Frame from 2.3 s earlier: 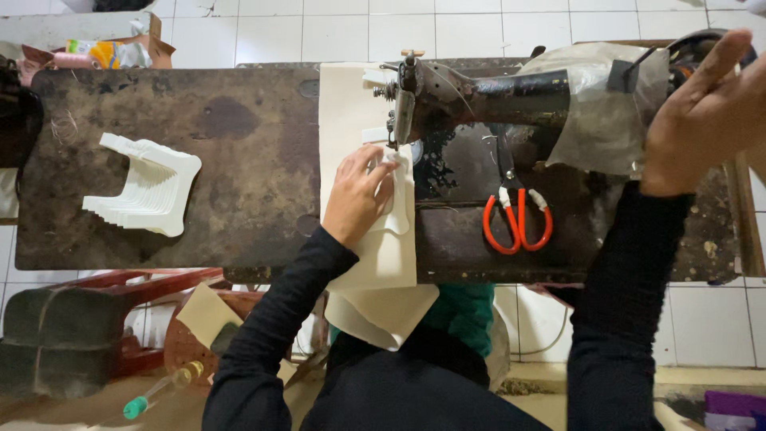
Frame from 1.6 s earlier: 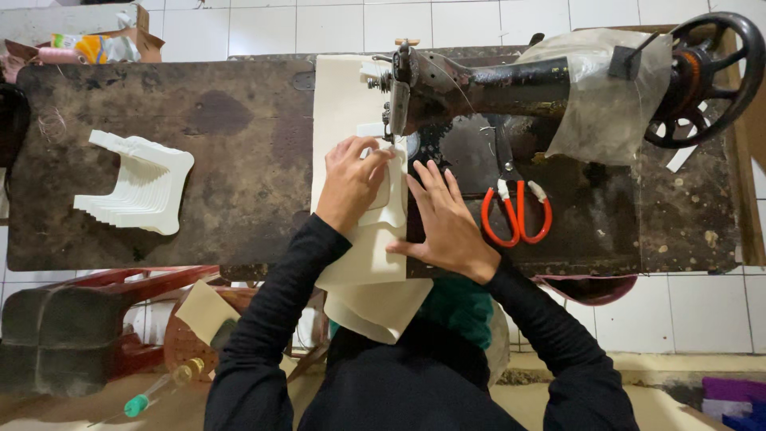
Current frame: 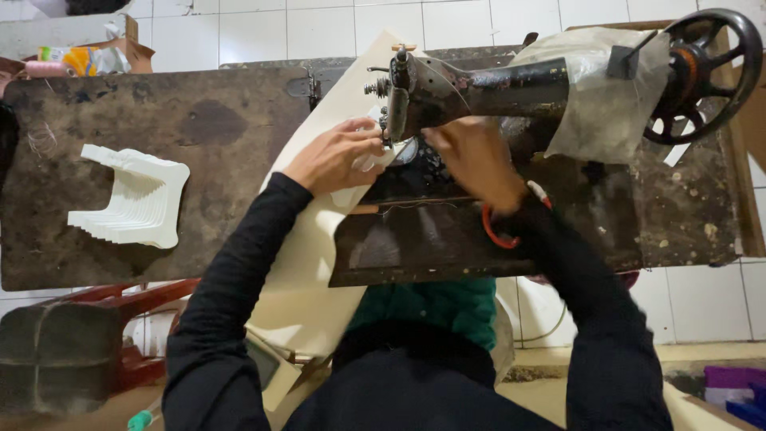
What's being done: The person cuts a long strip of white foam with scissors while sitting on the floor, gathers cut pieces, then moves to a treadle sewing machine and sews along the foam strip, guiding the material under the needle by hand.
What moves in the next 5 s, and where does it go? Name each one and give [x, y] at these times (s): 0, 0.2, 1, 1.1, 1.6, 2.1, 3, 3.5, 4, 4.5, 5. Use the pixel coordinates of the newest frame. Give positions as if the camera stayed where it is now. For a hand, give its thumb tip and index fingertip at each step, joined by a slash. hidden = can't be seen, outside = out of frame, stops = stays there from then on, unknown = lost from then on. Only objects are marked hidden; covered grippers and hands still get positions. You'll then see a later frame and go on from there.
long cream foam strip: [309, 227] [300, 223] [296, 222] [296, 223] [336, 237] [365, 251] [372, 250] [380, 256] [388, 254] [384, 250] [355, 235]
white U-shaped foam piece: [365, 165] [359, 163] [359, 168] [360, 169] [371, 179] [387, 184] [390, 186] [395, 186] [396, 182] [393, 177] [378, 164]
left hand: [378, 172]/[378, 156] [374, 168]/[374, 155] [372, 173]/[368, 163] [372, 172]/[368, 161] [383, 179]/[373, 160] [391, 184]/[382, 159] [375, 174]/[381, 160] [394, 206]/[394, 181] [397, 209]/[389, 176] [391, 203]/[388, 171] [379, 186]/[370, 155]
right hand: [443, 138]/[440, 124] [413, 69]/[400, 42] [425, 120]/[421, 88] [426, 123]/[423, 103] [428, 127]/[428, 103] [390, 227]/[416, 167] [416, 306]/[413, 303] [421, 303]/[429, 303] [413, 178]/[400, 156] stops

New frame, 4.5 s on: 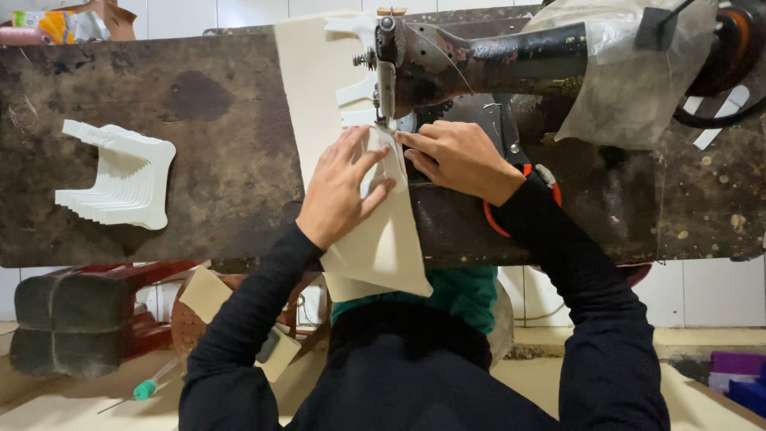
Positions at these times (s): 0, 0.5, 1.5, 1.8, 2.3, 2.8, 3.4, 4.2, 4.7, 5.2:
long cream foam strip: [381, 233] [351, 216] [348, 200] [346, 192] [347, 191] [372, 199] [376, 199] [374, 198] [374, 185] [394, 189]
black sewing machine handwheel: [728, 54] [728, 54] [728, 54] [728, 54] [728, 54] [728, 54] [728, 54] [727, 52] [733, 43] [744, 46]
white U-shaped foam piece: [391, 156] [375, 143] [375, 109] [376, 98] [371, 95] [344, 85] [339, 97] [341, 90] [351, 85] [351, 85]
left hand: [389, 184]/[386, 150] [377, 165]/[368, 132] [370, 142]/[374, 116] [368, 132]/[376, 115] [361, 120]/[371, 104] [365, 144]/[363, 120] [371, 146]/[361, 120] [367, 145]/[363, 113] [388, 279]/[394, 256] [357, 137]/[344, 113]
right hand: [410, 157]/[399, 135] [409, 153]/[397, 133] [435, 103]/[420, 94] [424, 101]/[421, 95] [423, 105]/[422, 108] [432, 111]/[427, 118] [426, 107]/[424, 108] [741, 28]/[742, 15] outside [429, 55]/[411, 25]

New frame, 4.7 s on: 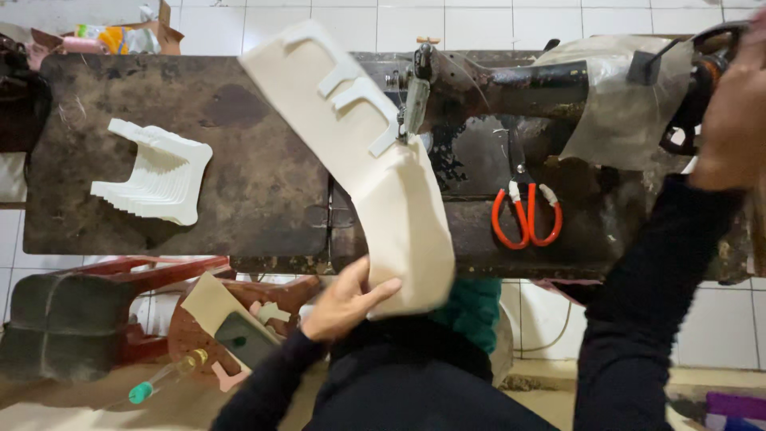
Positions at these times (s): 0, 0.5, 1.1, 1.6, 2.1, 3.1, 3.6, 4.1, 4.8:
long cream foam strip: [389, 198] [405, 205] [379, 207] [383, 218] [380, 246] [374, 244] [359, 236] [346, 227] [313, 214]
white U-shaped foam piece: hidden hidden [175, 153] [340, 158] [406, 190] [398, 180] [395, 179] [386, 175] [371, 161]
left hand: [398, 286]/[404, 266] [375, 153]/[365, 131] [236, 167]/[212, 157] [342, 180]/[333, 176] [395, 170]/[403, 155] [407, 168]/[397, 152] [403, 168]/[397, 152] [400, 173]/[394, 152] [383, 166]/[385, 155]
right hand: [752, 47]/[740, 46] [443, 87]/[430, 60] [408, 223]/[413, 167] [418, 225]/[424, 173] [407, 246]/[417, 182] [537, 165]/[552, 136] [751, 95]/[738, 96] [580, 144]/[591, 133] [457, 139]/[456, 131]

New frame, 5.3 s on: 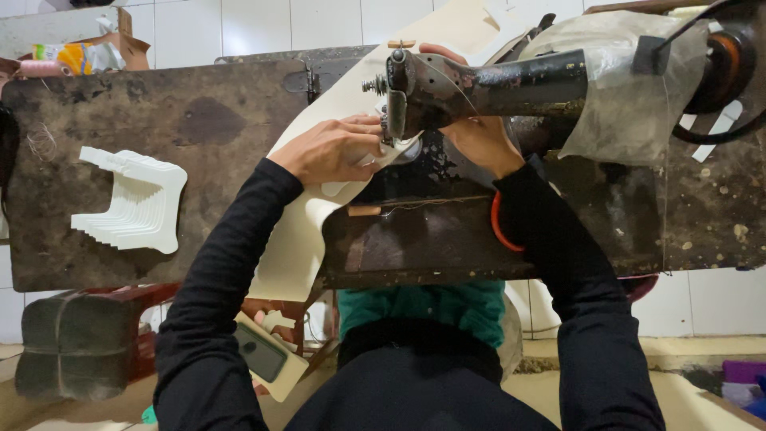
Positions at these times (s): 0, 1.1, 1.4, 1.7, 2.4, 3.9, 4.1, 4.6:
long cream foam strip: [305, 215] [364, 247] [366, 247] [386, 248] [393, 259] [355, 235] [357, 233] [350, 217]
white U-shaped foam piece: [361, 165] [392, 182] [396, 185] [399, 186] [402, 181] [383, 157] [382, 155] [384, 134]
left hand: [372, 172]/[375, 160] [397, 180]/[385, 157] [385, 173]/[386, 153] [374, 166]/[383, 156] [404, 205]/[399, 178] [381, 171]/[371, 136] [379, 166]/[370, 135] [376, 157]/[377, 134]
right hand: [430, 118]/[429, 70] [411, 271]/[415, 269] [375, 318]/[380, 297] [432, 317]/[441, 327] [424, 194]/[422, 175] [414, 173]/[403, 155] [413, 171]/[403, 155] [433, 116]/[428, 115]

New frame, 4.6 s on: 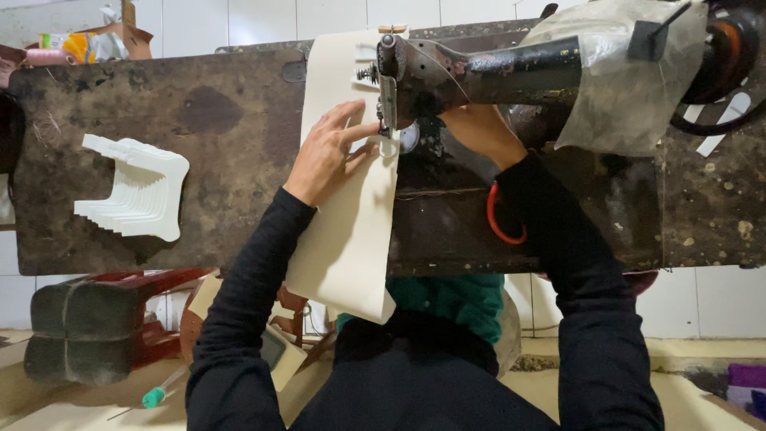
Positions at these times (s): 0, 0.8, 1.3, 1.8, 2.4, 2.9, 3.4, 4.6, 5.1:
long cream foam strip: [349, 210] [345, 200] [376, 206] [387, 207] [390, 206] [385, 199] [362, 188] [341, 174] [369, 243]
black sewing machine handwheel: [724, 62] [724, 62] [724, 62] [724, 62] [724, 62] [726, 52] [744, 52] [735, 51] [735, 51]
white U-shaped foam piece: [383, 126] [378, 105] [369, 95] [350, 108] [351, 108] [357, 90] [376, 87] stops
left hand: [375, 148]/[376, 126] [366, 135]/[374, 120] [369, 143]/[369, 122] [379, 157]/[366, 131] [372, 162]/[368, 135] [370, 150]/[370, 126] [360, 125]/[364, 99] [397, 183]/[384, 172] [381, 164]/[390, 148]
right hand: [434, 108]/[429, 108] [427, 115]/[422, 111] [435, 119]/[427, 124] [430, 118]/[423, 113] [427, 119]/[429, 123] [743, 32]/[755, 27] [736, 78]/outside [399, 232]/[427, 148] [394, 239]/[405, 172]

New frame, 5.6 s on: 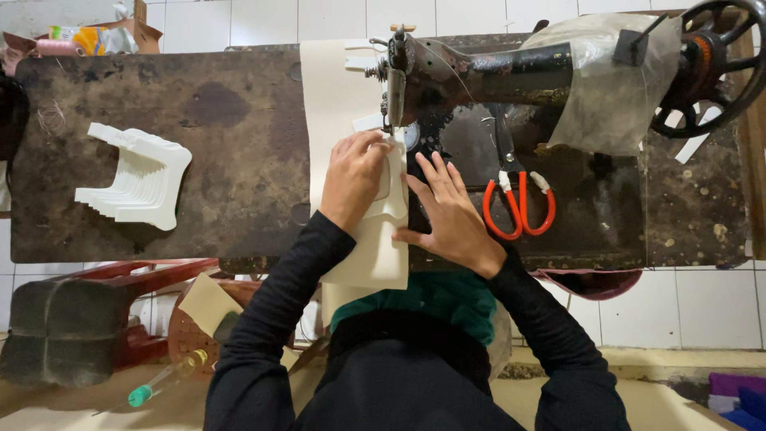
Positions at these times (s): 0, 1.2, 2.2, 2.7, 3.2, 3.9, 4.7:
long cream foam strip: [365, 239] [371, 235] [311, 200] [312, 199] [325, 216] [357, 233] [377, 245]
white U-shaped foam piece: [394, 182] [392, 175] [361, 146] [362, 154] [365, 164] [387, 176] [395, 179]
left hand: [380, 160]/[387, 148] [399, 157]/[389, 150] [372, 151]/[371, 145] [373, 156]/[369, 147] [380, 160]/[374, 146] [392, 166]/[381, 153] [382, 170]/[385, 153]
right hand: [391, 238]/[407, 173] [745, 68]/[756, 40] [445, 127]/[442, 112] [431, 112]/[438, 75] [434, 117]/[428, 109] [393, 305]/[401, 287] [412, 306]/[432, 304]

